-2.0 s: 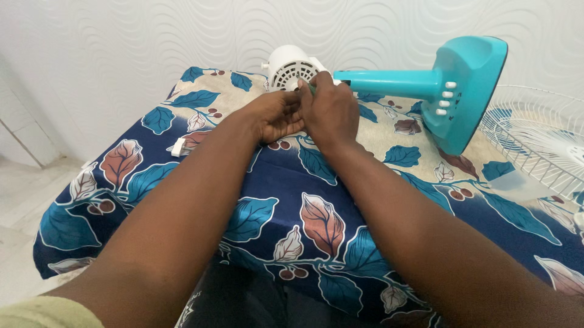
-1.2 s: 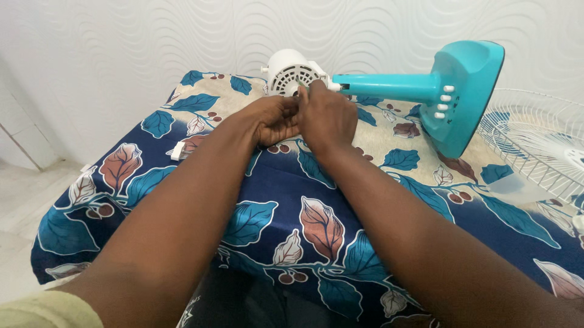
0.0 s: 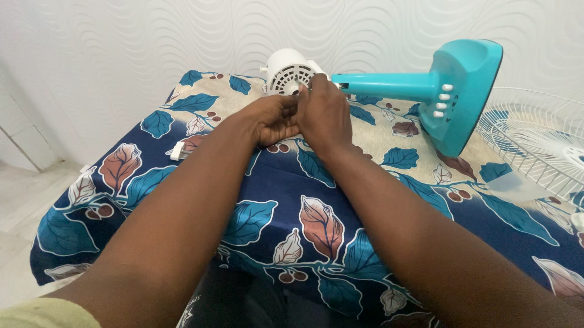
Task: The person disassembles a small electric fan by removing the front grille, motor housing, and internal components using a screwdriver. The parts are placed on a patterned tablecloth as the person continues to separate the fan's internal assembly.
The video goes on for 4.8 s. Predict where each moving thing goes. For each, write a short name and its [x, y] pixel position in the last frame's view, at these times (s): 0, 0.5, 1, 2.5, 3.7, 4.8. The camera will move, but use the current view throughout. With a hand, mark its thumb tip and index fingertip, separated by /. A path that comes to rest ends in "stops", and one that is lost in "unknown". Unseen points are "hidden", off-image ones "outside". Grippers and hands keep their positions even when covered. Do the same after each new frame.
right hand: [301, 87]/[312, 86] [308, 81]/[312, 92] [297, 85]/[304, 86] [299, 92]/[298, 71] [302, 99]/[299, 93] [302, 96]/[295, 80]

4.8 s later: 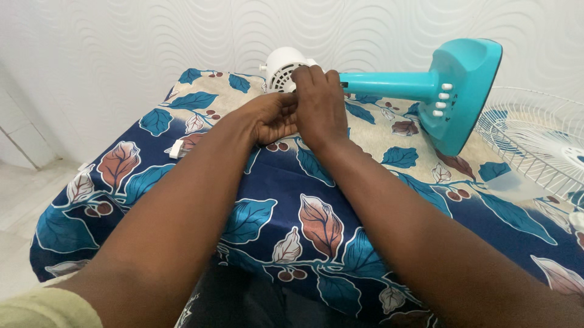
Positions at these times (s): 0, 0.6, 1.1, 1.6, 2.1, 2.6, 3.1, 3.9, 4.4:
left hand: [298, 95]/[305, 104] [299, 95]/[306, 104] [297, 97]/[307, 106] [297, 95]/[304, 103] [299, 97]/[306, 105] [299, 93]/[306, 102] [298, 89]/[308, 99] [297, 79]/[301, 89] [296, 78]/[293, 91]
right hand: [302, 94]/[295, 78] [306, 95]/[296, 69] [300, 91]/[299, 67] [305, 96]/[295, 71] [304, 93]/[297, 70] [302, 92]/[298, 72] [301, 89]/[299, 68] [301, 81]/[310, 78] [296, 84]/[310, 77]

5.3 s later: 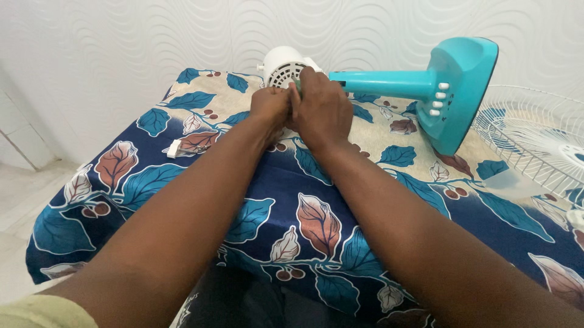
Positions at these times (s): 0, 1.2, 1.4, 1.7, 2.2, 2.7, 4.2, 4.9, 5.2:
left hand: [296, 89]/[295, 100] [298, 85]/[293, 101] [299, 94]/[295, 101] [298, 92]/[294, 101] [290, 76]/[292, 95] [299, 78]/[296, 91] [295, 76]/[291, 87] [295, 74]/[298, 81] [296, 75]/[290, 85]
right hand: [290, 87]/[305, 87] [300, 88]/[304, 65] [294, 108]/[301, 64] [294, 104]/[289, 69] [295, 107]/[292, 69] [293, 107]/[292, 67] [295, 84]/[310, 86] [295, 87]/[302, 81] [296, 80]/[309, 73]

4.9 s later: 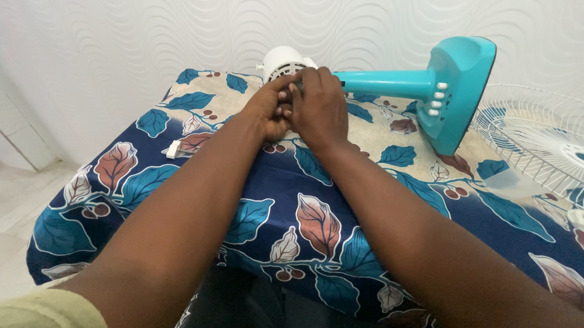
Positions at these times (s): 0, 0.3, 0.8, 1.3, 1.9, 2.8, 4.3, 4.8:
green-handled screwdriver: [300, 86] [306, 81] [314, 73] [311, 72] [307, 63] [295, 58] [310, 64] [306, 63]
left hand: [293, 74]/[296, 81] [294, 75]/[288, 85] [302, 96]/[293, 111] [309, 97]/[295, 108] [305, 101]/[290, 107] [298, 60]/[295, 52] [310, 61]/[307, 58] [313, 63]/[306, 55]
right hand: [292, 87]/[300, 81] [294, 80]/[307, 73] [302, 69]/[312, 69] [301, 73]/[311, 69] [299, 69]/[312, 51] [301, 79]/[304, 66] [303, 67]/[304, 69] [302, 67]/[304, 64]

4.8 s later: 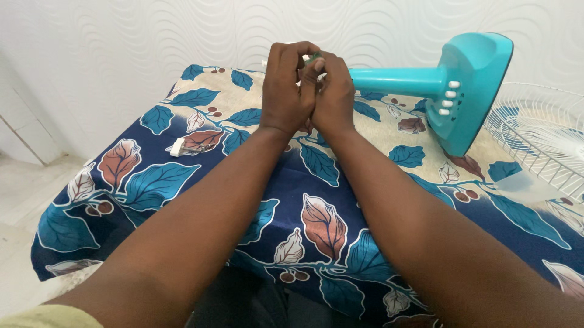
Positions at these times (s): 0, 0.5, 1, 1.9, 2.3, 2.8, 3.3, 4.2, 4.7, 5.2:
green-handled screwdriver: [314, 58] [323, 62] [323, 67] [345, 77] [341, 80] [341, 82] hidden hidden hidden [346, 93]
left hand: [322, 59]/[315, 50] [319, 61]/[305, 60] [282, 71]/[275, 63] [292, 73]/[270, 69] [290, 75]/[275, 74] [290, 74]/[272, 68] [294, 75]/[276, 69] [295, 73]/[277, 69] [287, 69]/[270, 85] [285, 67]/[269, 78]
right hand: [309, 63]/[312, 59] [312, 62]/[318, 58] [309, 62]/[322, 59] [333, 78]/[336, 71] [318, 88]/[329, 71] [311, 93]/[328, 68] [312, 99]/[331, 67] [315, 97]/[336, 71] [324, 87]/[333, 96] [325, 81]/[329, 91]

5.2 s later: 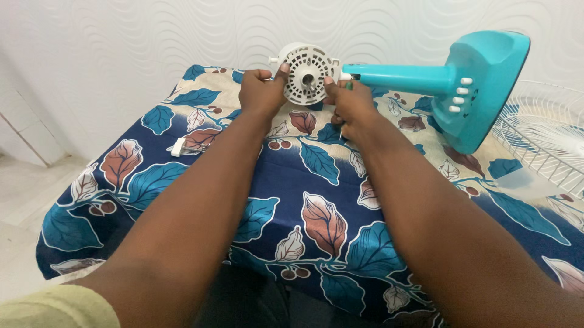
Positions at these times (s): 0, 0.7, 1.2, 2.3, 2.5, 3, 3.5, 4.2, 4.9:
green-handled screwdriver: [348, 91] [342, 92] [342, 90] [342, 96] [344, 97] [343, 106] [345, 107] [356, 107] [355, 107]
round white vented motor cover: [308, 77] [307, 71] [307, 71] [305, 81] [304, 87] [307, 89] [308, 81] [310, 96] [312, 95]
left hand: [287, 66]/[271, 76] [288, 63]/[293, 91] [287, 64]/[287, 86] [294, 76]/[275, 81] [293, 76]/[278, 80] [296, 78]/[282, 81] [275, 62]/[283, 79] [284, 66]/[288, 79] [284, 63]/[278, 83]
right hand: [326, 79]/[330, 89] [334, 72]/[333, 81] [331, 73]/[329, 82] [327, 83]/[326, 89] [325, 90]/[329, 94] [327, 93]/[324, 95] [330, 89]/[326, 91] [335, 102]/[333, 105] [334, 108]/[333, 102]

